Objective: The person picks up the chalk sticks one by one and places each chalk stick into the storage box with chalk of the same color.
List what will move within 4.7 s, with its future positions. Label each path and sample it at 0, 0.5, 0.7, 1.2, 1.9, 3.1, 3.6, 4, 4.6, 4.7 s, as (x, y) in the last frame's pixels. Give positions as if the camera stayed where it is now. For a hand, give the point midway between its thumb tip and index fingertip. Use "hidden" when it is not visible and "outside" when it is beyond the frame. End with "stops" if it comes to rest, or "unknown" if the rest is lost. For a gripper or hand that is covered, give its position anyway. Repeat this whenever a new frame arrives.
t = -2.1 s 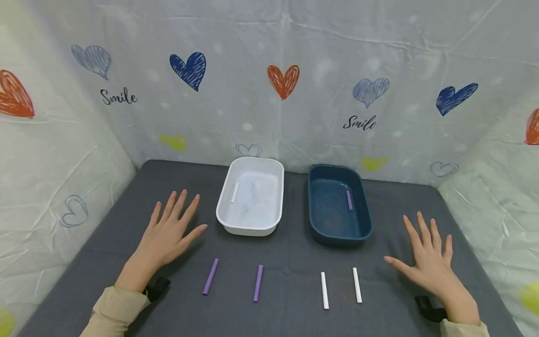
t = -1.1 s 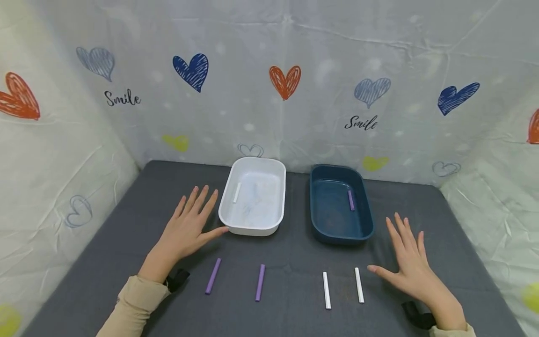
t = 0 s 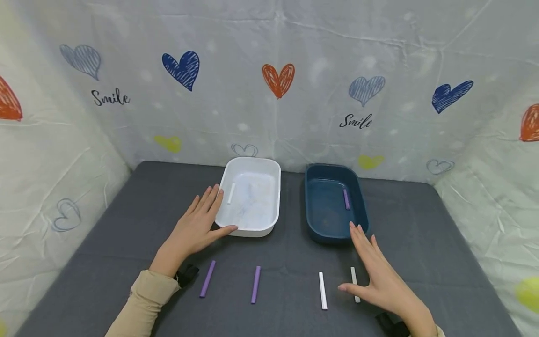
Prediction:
white chalk stick: (323, 291) (323, 291) (323, 291) (323, 291) (324, 294) (313, 272) (307, 261) (304, 251) (294, 239) (292, 237)
right hand: (327, 254) (312, 267) (307, 271) (300, 281) (299, 287) (293, 265) (288, 256) (283, 246) (274, 235) (273, 233)

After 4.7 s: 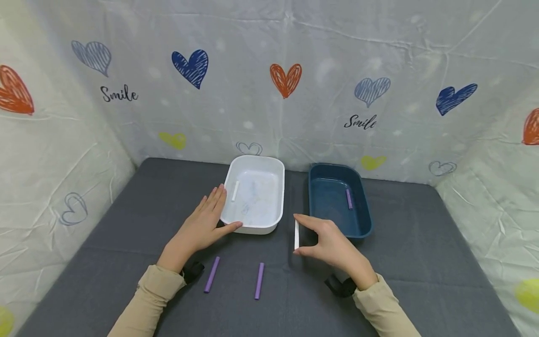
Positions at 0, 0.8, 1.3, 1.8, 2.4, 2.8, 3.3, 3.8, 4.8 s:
white chalk stick: (296, 235) (276, 214) (266, 209) (261, 204) (263, 194) (264, 188) hidden hidden (255, 192)
right hand: (277, 231) (259, 210) (249, 206) (244, 200) (245, 190) (245, 187) (244, 181) (240, 180) (238, 191)

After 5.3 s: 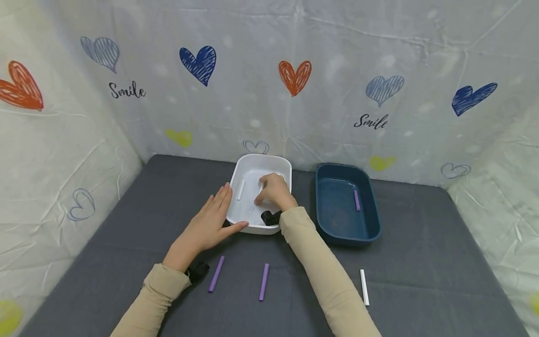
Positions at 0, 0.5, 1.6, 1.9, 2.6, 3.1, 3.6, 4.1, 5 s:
right hand: (243, 190) (241, 180) (264, 179) (274, 188) (317, 208) (352, 231) (355, 248) (341, 274) (336, 275)

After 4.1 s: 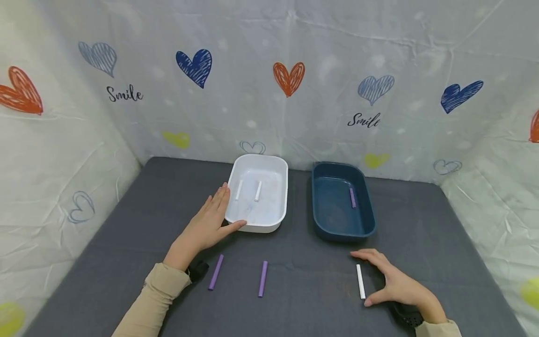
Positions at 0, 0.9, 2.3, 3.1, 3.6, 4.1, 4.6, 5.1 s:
white chalk stick: (360, 282) (360, 282) (355, 271) (340, 265) (327, 264) (312, 262) (304, 258) (298, 253)
right hand: (338, 269) (332, 271) (330, 264) (315, 259) (305, 260) (290, 258) (282, 255) (277, 251)

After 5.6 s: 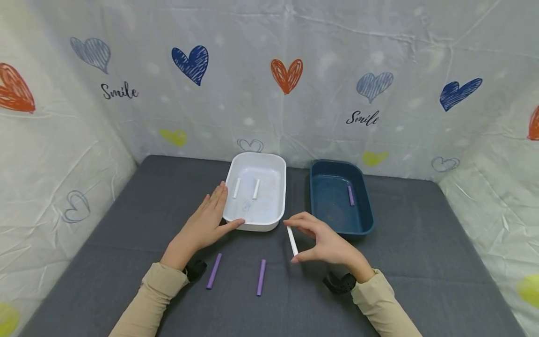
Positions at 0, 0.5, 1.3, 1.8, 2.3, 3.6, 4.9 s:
white chalk stick: (292, 242) (285, 223) (279, 210) (278, 203) (278, 195) hidden hidden
right hand: (271, 238) (265, 221) (260, 207) (260, 200) (258, 192) (257, 186) (259, 191)

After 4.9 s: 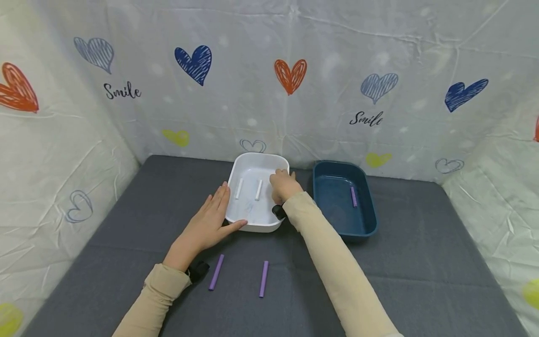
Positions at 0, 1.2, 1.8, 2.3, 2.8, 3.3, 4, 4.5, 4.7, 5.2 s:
right hand: (262, 191) (250, 181) (252, 169) (266, 169) (290, 178) (319, 193) (346, 212) (342, 215) stops

